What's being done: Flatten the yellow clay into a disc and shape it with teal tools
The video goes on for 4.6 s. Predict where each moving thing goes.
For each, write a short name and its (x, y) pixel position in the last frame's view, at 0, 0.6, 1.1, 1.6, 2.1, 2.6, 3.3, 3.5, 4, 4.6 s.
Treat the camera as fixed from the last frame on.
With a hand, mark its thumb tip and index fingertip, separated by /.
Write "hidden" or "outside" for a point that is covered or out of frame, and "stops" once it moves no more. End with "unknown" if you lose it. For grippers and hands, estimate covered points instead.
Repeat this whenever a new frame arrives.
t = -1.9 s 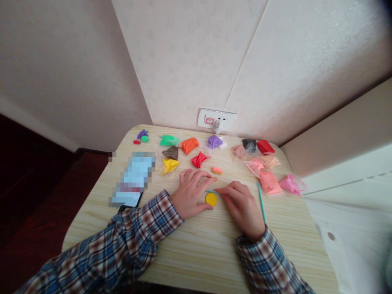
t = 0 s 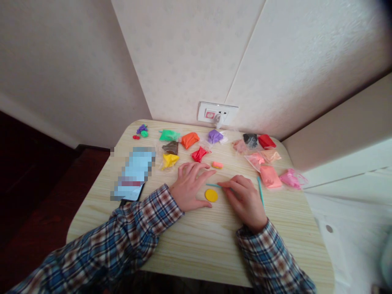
yellow clay disc: (211, 195) (213, 197) (211, 195) (209, 195) (209, 195) (210, 194) (206, 175) (209, 176) (213, 197) (213, 199)
teal plastic clay knife: (216, 185) (211, 189) (216, 184) (228, 185) (227, 186) (228, 185) (231, 187) (231, 188) (230, 191) (228, 192)
left hand: (213, 209)/(216, 172) (214, 208)/(219, 177) (214, 210)/(218, 176) (218, 204)/(213, 171) (202, 205)/(201, 184) (213, 205)/(216, 189) (201, 165)/(210, 174) (212, 176)/(212, 175) (211, 195)/(217, 188) (213, 213)/(217, 177)
right hand: (224, 188)/(216, 187) (220, 192)/(212, 190) (225, 188)/(218, 186) (235, 189)/(227, 186) (235, 193)/(226, 186) (234, 191)/(229, 181) (234, 192)/(230, 184) (232, 193)/(231, 184) (236, 192)/(231, 188) (236, 191)/(233, 191)

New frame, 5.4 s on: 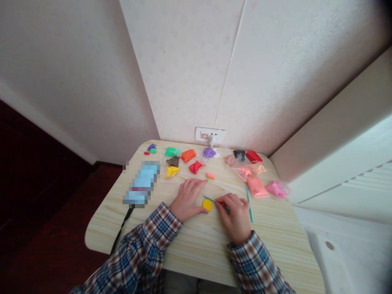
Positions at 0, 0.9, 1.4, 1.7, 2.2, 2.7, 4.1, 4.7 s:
teal plastic clay knife: (213, 200) (218, 194) (216, 197) stops
left hand: (210, 215)/(210, 181) (211, 215)/(213, 183) (211, 214)/(213, 183) (212, 216)/(213, 183) (210, 218)/(212, 184) (210, 215)/(212, 184) (212, 213)/(212, 185) (215, 215)/(215, 187)
right hand: (218, 201)/(216, 204) (223, 194)/(221, 197) (221, 196)/(217, 199) stops

